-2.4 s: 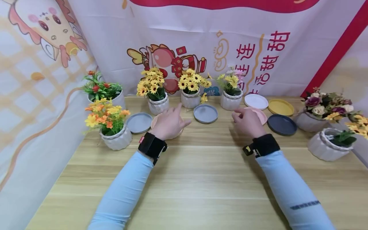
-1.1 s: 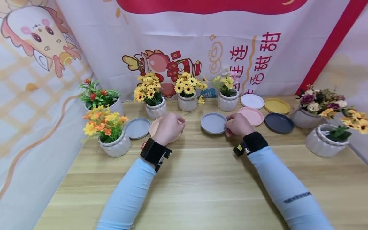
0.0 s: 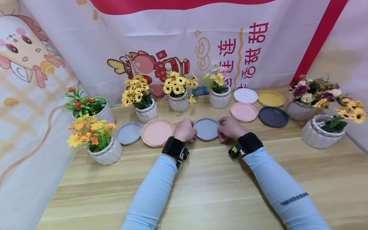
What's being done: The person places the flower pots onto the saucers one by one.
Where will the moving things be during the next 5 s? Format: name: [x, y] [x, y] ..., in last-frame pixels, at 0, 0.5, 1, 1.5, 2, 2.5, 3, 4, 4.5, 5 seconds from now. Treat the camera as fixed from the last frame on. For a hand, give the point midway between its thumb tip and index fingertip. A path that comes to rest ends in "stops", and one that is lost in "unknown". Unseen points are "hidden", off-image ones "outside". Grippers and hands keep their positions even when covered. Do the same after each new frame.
white pot with pale yellow and pink flowers: [219, 91] [219, 91] [219, 91] [219, 91] [222, 96] [219, 101] [211, 106] [207, 114] [206, 112] [206, 111]
right hand: [215, 127] [231, 99] [224, 89] [223, 90] [229, 94] [226, 99] [217, 105] [212, 112] [210, 106] [211, 106]

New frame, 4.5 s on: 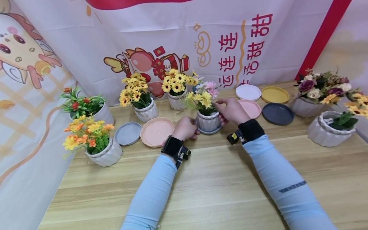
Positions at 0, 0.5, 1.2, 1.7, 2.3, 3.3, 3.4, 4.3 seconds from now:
small pink saucer: [250, 109] [250, 109] [250, 109] [250, 109] [247, 109] [243, 117] [243, 118] [245, 121]
left hand: [194, 124] [195, 124] [195, 124] [195, 124] [195, 124] [196, 131] [202, 133] [226, 121]
right hand: [211, 104] [211, 104] [212, 105] [217, 103] [254, 112] [252, 117] stops

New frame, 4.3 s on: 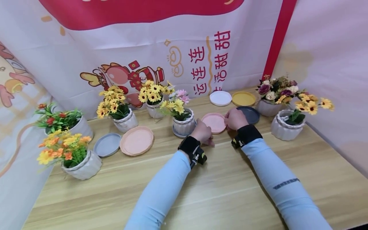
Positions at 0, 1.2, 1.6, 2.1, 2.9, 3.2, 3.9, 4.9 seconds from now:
white ribbed pot with orange-yellow daisies: [292, 119] [292, 119] [292, 119] [290, 119] [283, 119] [263, 110] [222, 101] [213, 108]
left hand: [200, 125] [201, 127] [201, 127] [201, 128] [200, 127] [200, 127] [201, 126] [208, 122]
right hand: [222, 121] [260, 118] [303, 121] [293, 125] [286, 124] [267, 115] [225, 103] [218, 111]

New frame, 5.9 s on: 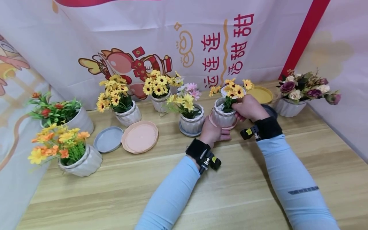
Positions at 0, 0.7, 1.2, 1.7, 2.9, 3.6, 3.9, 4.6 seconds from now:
dark navy saucer: [270, 111] [270, 111] [270, 111] [270, 111] [271, 115] [259, 116] [229, 132] [201, 149]
left hand: [221, 116] [219, 119] [217, 121] [219, 120] [218, 117] [212, 113] [202, 123] [184, 139]
right hand: [230, 107] [232, 104] [256, 99] unknown

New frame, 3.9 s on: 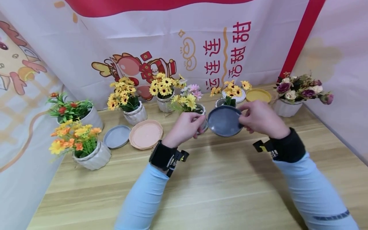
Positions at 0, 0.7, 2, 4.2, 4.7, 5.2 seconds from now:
dark navy saucer: [225, 121] [202, 140] [199, 146] stops
white pot with purple and cream roses: [294, 95] [294, 95] [294, 95] [284, 107] [259, 121] [223, 128]
left hand: [203, 120] [187, 136] [187, 143] stops
right hand: [236, 116] [213, 133] [215, 132] [287, 105] [266, 122] unknown

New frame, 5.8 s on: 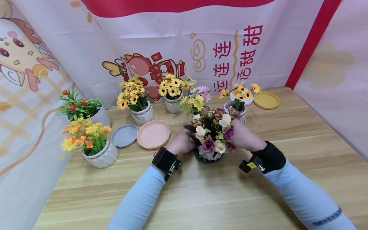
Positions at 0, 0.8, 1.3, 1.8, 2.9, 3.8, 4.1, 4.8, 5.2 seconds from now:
yellow saucer: [266, 100] [266, 100] [266, 100] [266, 100] [266, 100] [270, 105] [272, 113] [262, 143] [262, 150]
left hand: [192, 143] [191, 143] [190, 144] [190, 144] [189, 143] [189, 143] [189, 143] [186, 143] [164, 138]
right hand: [223, 137] [220, 138] [220, 139] [223, 141] [278, 104] [276, 107] [278, 114] [268, 139] [266, 144]

